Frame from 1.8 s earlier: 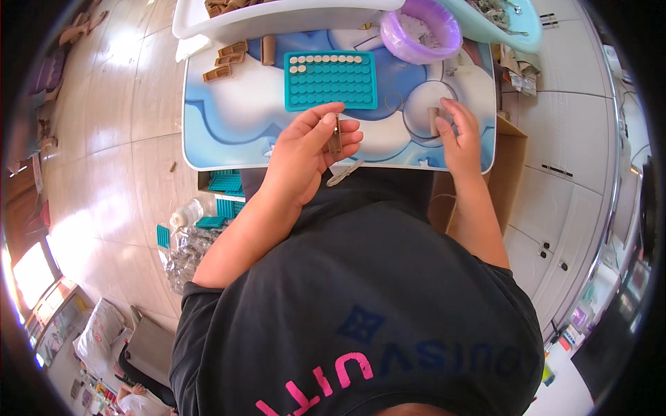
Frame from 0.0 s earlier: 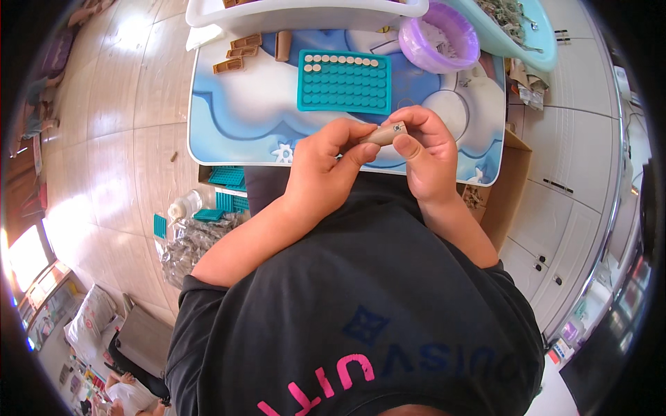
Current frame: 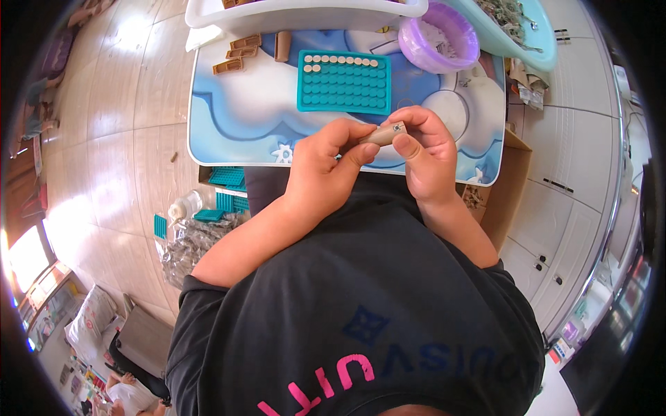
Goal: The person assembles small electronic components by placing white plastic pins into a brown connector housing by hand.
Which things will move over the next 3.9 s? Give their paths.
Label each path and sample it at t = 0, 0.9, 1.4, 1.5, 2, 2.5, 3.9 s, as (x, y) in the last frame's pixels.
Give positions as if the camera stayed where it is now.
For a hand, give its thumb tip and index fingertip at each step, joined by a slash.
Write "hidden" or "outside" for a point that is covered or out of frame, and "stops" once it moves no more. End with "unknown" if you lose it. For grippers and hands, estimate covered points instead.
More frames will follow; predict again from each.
brown housing half with wire light: (383, 136) (363, 137) (353, 135) (355, 137) (356, 137) (358, 140) (361, 142)
brown rounded housing cover: (384, 133) (363, 135) (353, 133) (355, 135) (356, 135) (358, 138) (361, 140)
small clear plastic tab: hidden hidden hidden (446, 28) (370, 125) (371, 130) (375, 139)
left hand: (373, 147)/(370, 133) (359, 125)/(374, 118) (347, 114)/(363, 116) (348, 115)/(366, 117) (349, 117)/(371, 123) (352, 121)/(371, 122) (360, 127)/(369, 121)
right hand: (395, 137)/(393, 118) (445, 35)/(444, 29) (445, 23)/(441, 16) (452, 35)/(445, 24) (380, 129)/(387, 124) (379, 137)/(383, 129) (379, 143)/(383, 131)

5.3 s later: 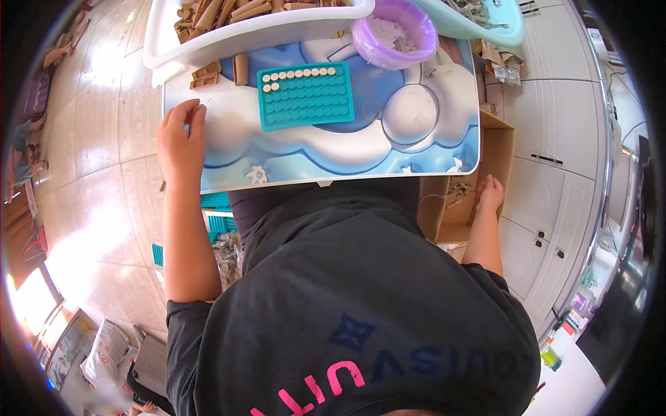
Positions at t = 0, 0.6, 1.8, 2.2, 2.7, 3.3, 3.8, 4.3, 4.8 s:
brown open housing half: hidden (260, 138) (297, 147) (303, 152) (311, 158) (311, 155) (302, 143) (300, 142) (301, 147)
coiled wire light with circuit board: hidden (439, 71) (326, 145) (340, 157) (338, 172) (331, 168) (322, 161) (323, 184) (316, 188)
left hand: (199, 109)/(196, 102) (279, 132)/(283, 124) (312, 135)/(325, 142) (322, 141)/(330, 145) (296, 134)/(320, 132) (304, 138)/(320, 133) (292, 130)/(303, 121) stops
right hand: (488, 174)/(487, 174) (436, 76)/(439, 66) (337, 156)/(339, 148) (340, 142)/(345, 137) (324, 147)/(326, 142) (325, 158)/(338, 145) (322, 166)/(328, 151) (316, 170)/(310, 158) (313, 162)/(310, 149)

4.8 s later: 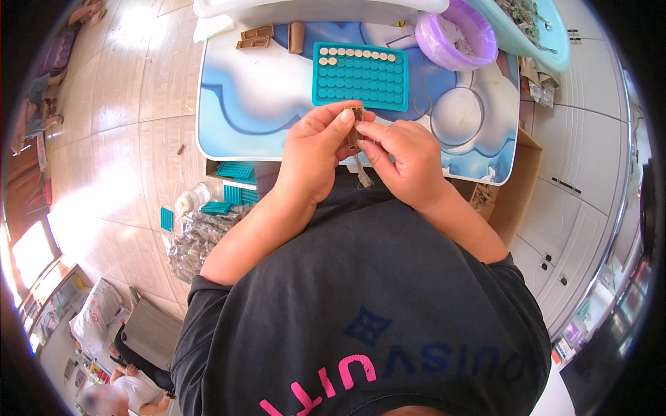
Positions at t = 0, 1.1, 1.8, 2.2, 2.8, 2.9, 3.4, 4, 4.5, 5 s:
brown open housing half: (354, 128) (335, 121) (333, 119) (331, 119) (332, 118) (332, 118) (332, 123) (310, 119) stops
coiled wire light with circuit board: (362, 173) (334, 162) (334, 161) (333, 161) (333, 161) (334, 161) (334, 162) (317, 160) (323, 158) (319, 154)
button cell battery: (391, 57) (337, 107) (334, 112) hidden hidden hidden hidden hidden hidden hidden
button cell battery: (383, 56) (383, 56) (360, 82) (329, 106) hidden hidden hidden hidden hidden hidden
button cell battery: (375, 55) (375, 55) (375, 55) (375, 55) (337, 96) (330, 101) hidden hidden hidden hidden
left hand: (346, 111)/(358, 106) (326, 105)/(338, 99) (322, 102)/(335, 97) (321, 103)/(335, 99) (322, 102)/(336, 98) (322, 102)/(338, 99) (323, 104)/(336, 99) (302, 103)/(315, 100) (307, 103)/(321, 97) (300, 100)/(315, 95)
right hand: (364, 145)/(364, 131) (345, 111)/(350, 105) (368, 81)/(374, 76) (339, 114)/(341, 106) (347, 98)/(353, 92) (342, 105)/(348, 100) (340, 110)/(341, 107) outside outside outside

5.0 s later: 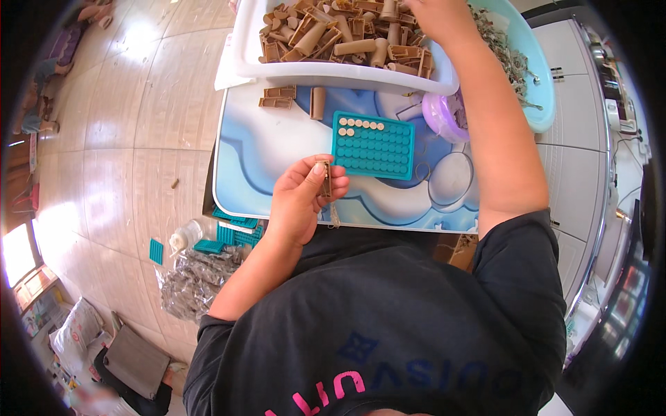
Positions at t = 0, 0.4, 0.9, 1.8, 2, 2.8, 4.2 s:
brown open housing half: (326, 180) (335, 185) (352, 186) (372, 199) (371, 203) (382, 205) (384, 199)
coiled wire light with circuit board: (333, 215) (341, 222) (360, 227) (364, 240) (364, 241) hidden (358, 238)
brown rounded housing cover: hidden hidden (368, 152) (385, 202) (378, 206) (385, 202) (385, 197)
left hand: (318, 164)/(331, 159) (329, 165)/(339, 161) (347, 167)/(358, 163) (363, 175)/(381, 175) (357, 171)/(382, 177) (386, 212)/(376, 168) (383, 190)/(392, 182)
right hand: outside outside (380, 158)/(382, 151) (383, 220)/(397, 180) (379, 224)/(389, 180) (387, 213)/(394, 174) (454, 95)/(454, 89)

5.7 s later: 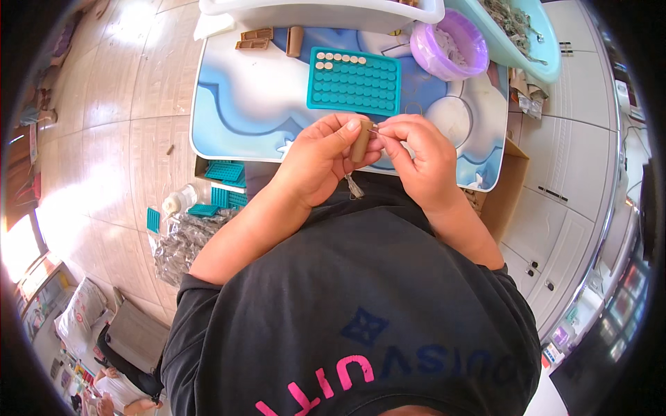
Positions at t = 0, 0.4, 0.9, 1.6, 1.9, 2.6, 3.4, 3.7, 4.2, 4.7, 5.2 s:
brown open housing half: (360, 141) (361, 143) (357, 129) (370, 130) (384, 131) hidden hidden hidden hidden hidden hidden
coiled wire light with circuit board: (354, 187) (352, 188) (371, 175) (381, 164) (395, 171) hidden hidden hidden hidden hidden hidden
brown rounded housing cover: (360, 140) (361, 142) (357, 128) (370, 127) (384, 130) hidden hidden hidden hidden hidden hidden
left hand: (356, 117)/(370, 129) (358, 118)/(373, 129) (344, 109)/(353, 108) (351, 120)/(355, 121) (364, 121)/(370, 126) (251, 74)/(256, 71) (252, 89)/(255, 86) stops
right hand: (384, 137)/(389, 131) (381, 138)/(383, 132) (369, 145)/(389, 126) (377, 132)/(385, 124) (391, 135)/(399, 127) (496, 186)/(502, 183) (441, 5)/outside (467, 0)/outside unknown

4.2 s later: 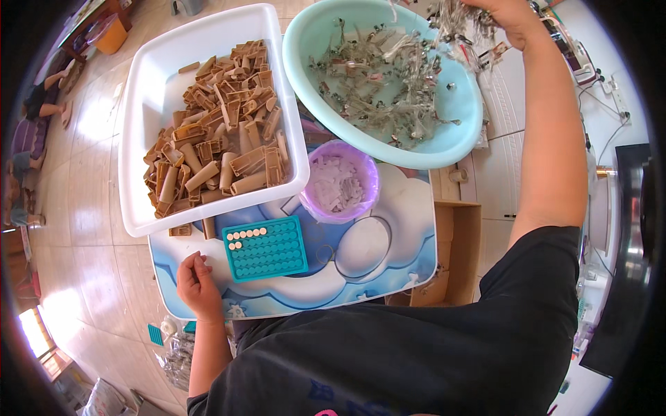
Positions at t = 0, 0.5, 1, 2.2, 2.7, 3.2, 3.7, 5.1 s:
tangled bunch of wire lights: hidden (371, 84) (373, 82) (499, 6) (530, 186) (390, 230) (387, 231) (390, 250)
right hand: outside (404, 17)/(412, 21) (379, 95)/(374, 67) outside (561, 140)/(550, 124) (428, 216)/(427, 203) (403, 222)/(405, 194) (426, 226)/(415, 209)

